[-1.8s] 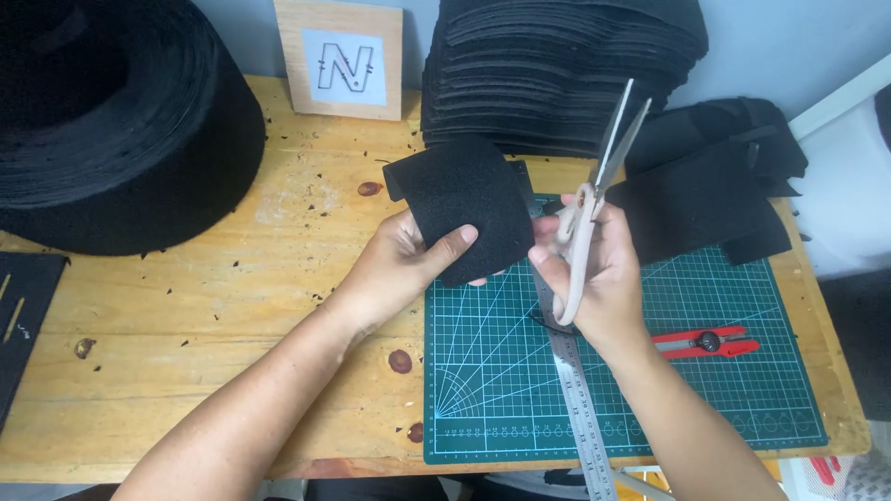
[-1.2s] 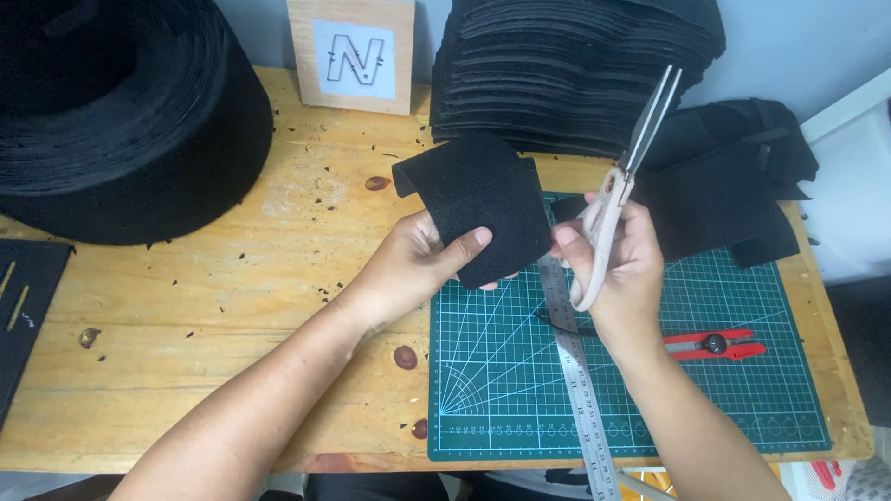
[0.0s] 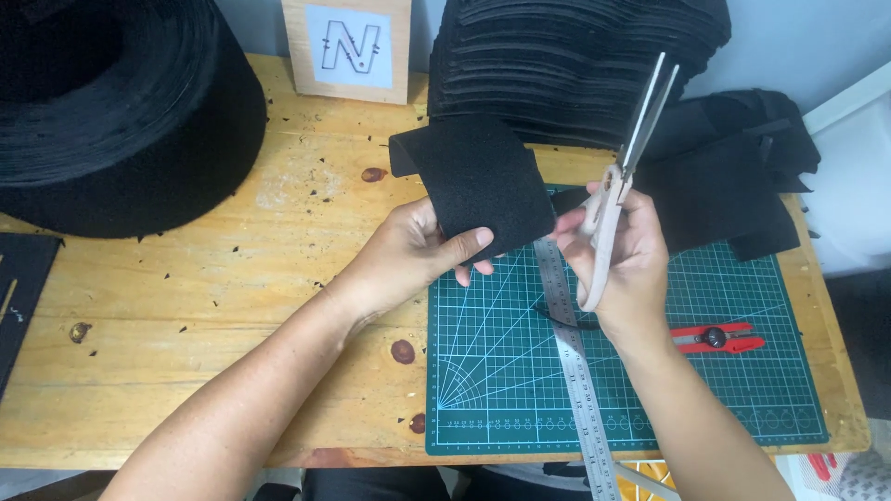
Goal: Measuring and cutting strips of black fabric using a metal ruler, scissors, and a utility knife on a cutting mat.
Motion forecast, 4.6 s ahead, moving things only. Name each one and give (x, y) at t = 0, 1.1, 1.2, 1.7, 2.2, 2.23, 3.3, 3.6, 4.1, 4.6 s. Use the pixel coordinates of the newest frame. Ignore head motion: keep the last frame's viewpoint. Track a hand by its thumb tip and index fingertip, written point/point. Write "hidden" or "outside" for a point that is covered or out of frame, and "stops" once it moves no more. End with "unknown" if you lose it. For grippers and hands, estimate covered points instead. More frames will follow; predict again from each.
scissors with pale pink handles: (620, 178) (627, 170) (631, 168) (656, 179) (627, 188) (619, 191) (530, 238) (546, 232) (545, 211) (580, 218)
short black fabric piece: (479, 181) (485, 184) (488, 184) (493, 186) (475, 191) (470, 186) (472, 261) (470, 250) (425, 191) (435, 209)
left hand: (488, 238)/(495, 230) (487, 245)/(496, 244) (490, 252)/(500, 248) (484, 252)/(484, 267) (513, 299)/(507, 313) (510, 286)/(507, 283) (494, 257)/(502, 249) (494, 251)/(507, 240) (414, 163)/(418, 147) (430, 180)/(432, 162)
right hand: (557, 235)/(588, 190) (560, 225)/(595, 187) (561, 224)/(598, 187) (571, 228)/(615, 182) (557, 238)/(593, 190) (554, 243)/(587, 193) (525, 309)/(522, 272) (521, 297)/(523, 238) (547, 263)/(569, 223) (578, 253)/(619, 241)

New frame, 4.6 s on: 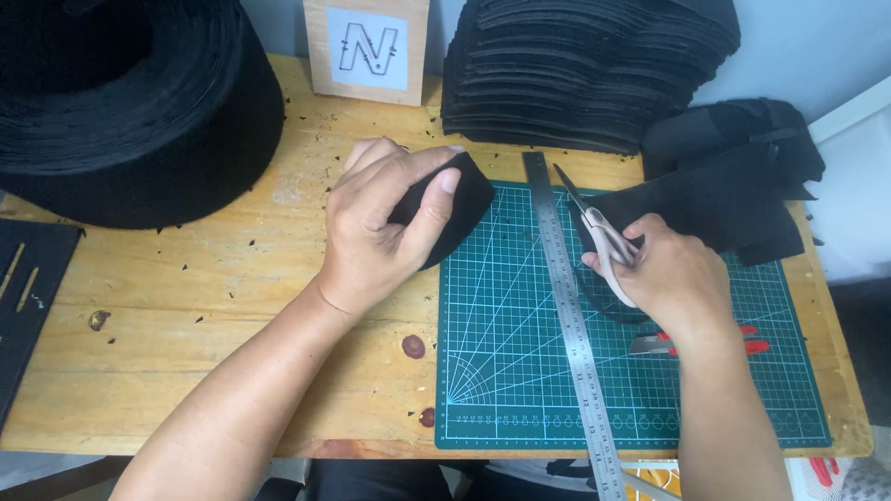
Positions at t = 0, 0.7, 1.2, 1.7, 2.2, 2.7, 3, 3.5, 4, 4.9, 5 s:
short black fabric piece: (455, 205) (453, 202) (437, 189) (417, 178) (375, 152) (331, 133) (332, 137) (337, 140) (355, 147) (468, 267) (508, 286)
metal ruler: (572, 328) (572, 328) (580, 334) (468, 379) (498, 359) (386, 375) (392, 366) (332, 380) (472, 336) (543, 309) (543, 309)
left hand: (452, 176)/(454, 159) (446, 170)/(450, 148) (417, 146)/(420, 122) (389, 132)/(393, 109) (313, 105)/(309, 79) (245, 80)/(240, 53) (249, 83)/(250, 55) (241, 78)/(244, 52) (262, 85)/(266, 56) (493, 199)/(510, 182) (549, 237)/(565, 222)
right hand: (587, 254)/(628, 243) (611, 312)/(631, 279) (586, 484)/(608, 422) (504, 498)/(497, 445) outside/(524, 419) (401, 494)/(409, 407) outside/(416, 410) outside/(358, 420) (478, 491)/(494, 411) (624, 407)/(643, 347) (601, 376)/(648, 271)

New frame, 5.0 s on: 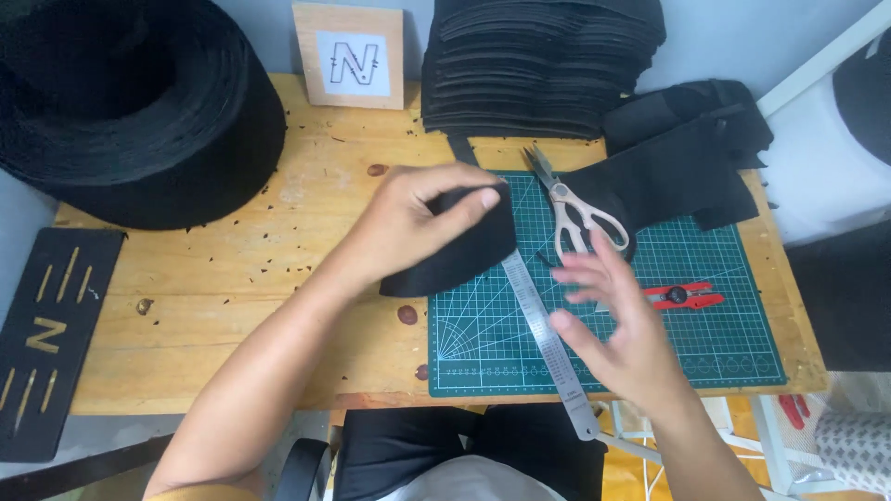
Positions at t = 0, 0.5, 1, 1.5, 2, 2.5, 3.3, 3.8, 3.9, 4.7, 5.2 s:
short black fabric piece: (466, 244) (528, 190) (518, 186) (517, 180) (520, 174) (521, 161) outside outside outside outside outside
left hand: (494, 202)/(508, 190) (436, 211)/(437, 194) (422, 174)/(418, 173) (411, 162)/(415, 150) (422, 171)/(420, 147) (414, 159)/(413, 148) outside outside outside (525, 22)/outside (536, 14)/outside
right hand: (556, 318)/(591, 230) (617, 173)/(612, 168) (611, 185)/(607, 180) (606, 186)/(603, 178) (612, 186)/(607, 179) (613, 184)/(609, 165) outside outside outside (600, 14)/outside outside

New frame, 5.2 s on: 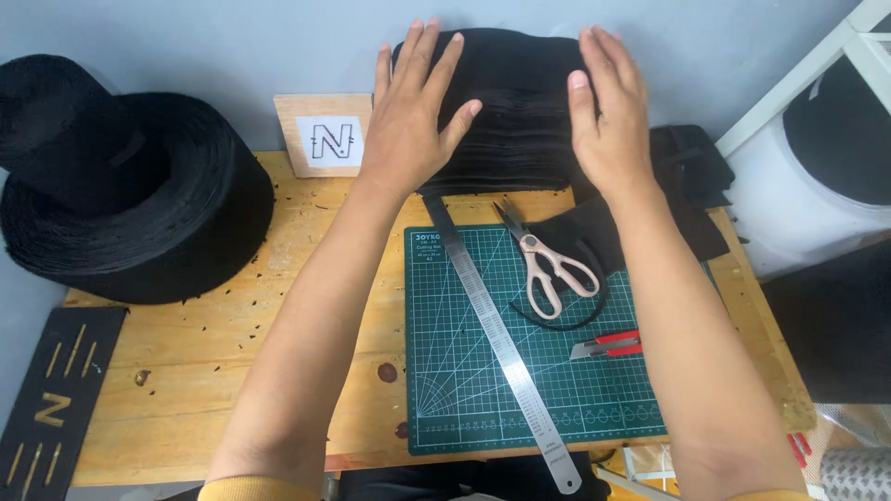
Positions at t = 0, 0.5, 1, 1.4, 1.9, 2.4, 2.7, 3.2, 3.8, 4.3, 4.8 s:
red utility knife: (626, 342) (626, 342) (626, 342) (626, 342) (626, 342) (626, 342) (626, 342) (626, 342) (626, 342) (613, 339) (635, 314)
thin black fabric offcut: (567, 327) (567, 327) (567, 327) (554, 333) (574, 279) (559, 327) (563, 386) (642, 473) hidden hidden hidden
left hand: (479, 100)/(460, 37) (452, 289)/(455, 261) (459, 313)/(464, 289) (462, 317)/(466, 295) (460, 315)/(466, 294) (468, 320)/(474, 300) (471, 321)/(478, 296) (468, 317)/(476, 294) (468, 314)/(477, 293) (467, 318)/(476, 298) (472, 321)/(479, 294)
right hand: (578, 80)/(582, 34) (646, 221)/(670, 193) (521, 307)/(551, 261) (541, 280)/(549, 251) (611, 298)/(603, 286) (588, 351)/(585, 350) (591, 413)/(615, 430) (618, 433)/(624, 431) (637, 443)/(657, 448) (624, 332)/(612, 290) (651, 334)/(644, 300)

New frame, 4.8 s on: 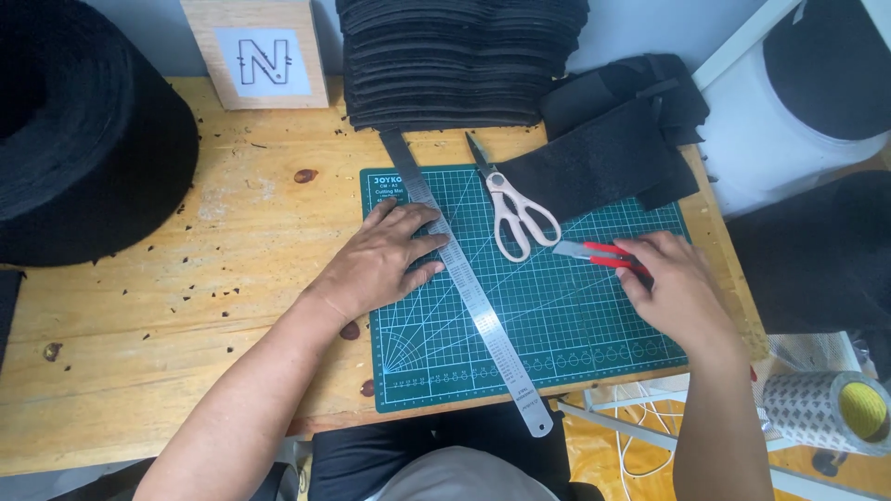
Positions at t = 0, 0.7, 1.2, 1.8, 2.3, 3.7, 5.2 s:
scissors with pale pink handles: (496, 182) (496, 182) (496, 182) (496, 182) (496, 182) (499, 174) (500, 139)
red utility knife: (613, 256) (629, 237) stops
long black fabric strip: (592, 164) (592, 164) (592, 164) (592, 164) (592, 164) (592, 164) (570, 185)
right hand: (623, 277)/(617, 243) (641, 202)/(686, 148) (658, 191)/(676, 139) (499, 264)/(524, 214) (463, 331)/(469, 282) (536, 236)/(536, 210) (582, 138)/(588, 129)

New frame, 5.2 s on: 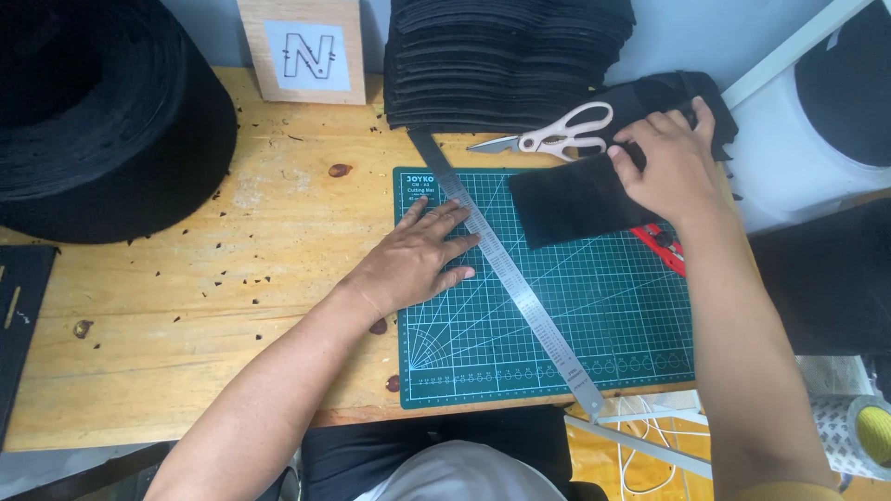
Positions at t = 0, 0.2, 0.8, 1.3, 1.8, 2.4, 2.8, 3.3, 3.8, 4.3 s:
metal ruler: (505, 267) (505, 267) (502, 266) (511, 250) (557, 269) (570, 283) (581, 302) (557, 317) (540, 313) (540, 313)
long black fabric strip: (599, 195) (595, 219) (616, 210) (616, 210) (620, 209) (620, 210) (614, 218) (618, 278) (604, 271) (609, 271)
left hand: (473, 274)/(477, 245) (472, 277)/(479, 239) (472, 278)/(479, 241) (483, 271)/(478, 256) (523, 336)/(536, 295) (543, 342)/(556, 303) (545, 345)/(553, 297) (496, 348)/(493, 306) (477, 350)/(477, 308) (475, 349)/(478, 308)
right hand: (614, 149)/(620, 140) (600, 185)/(602, 168) (554, 415)/(549, 343) (601, 394)/(588, 354) (657, 377)/(645, 347) (636, 398)/(643, 366) (652, 425)/(664, 397) (598, 461)/(619, 435) (608, 409)/(624, 388) (723, 294)/(736, 252)

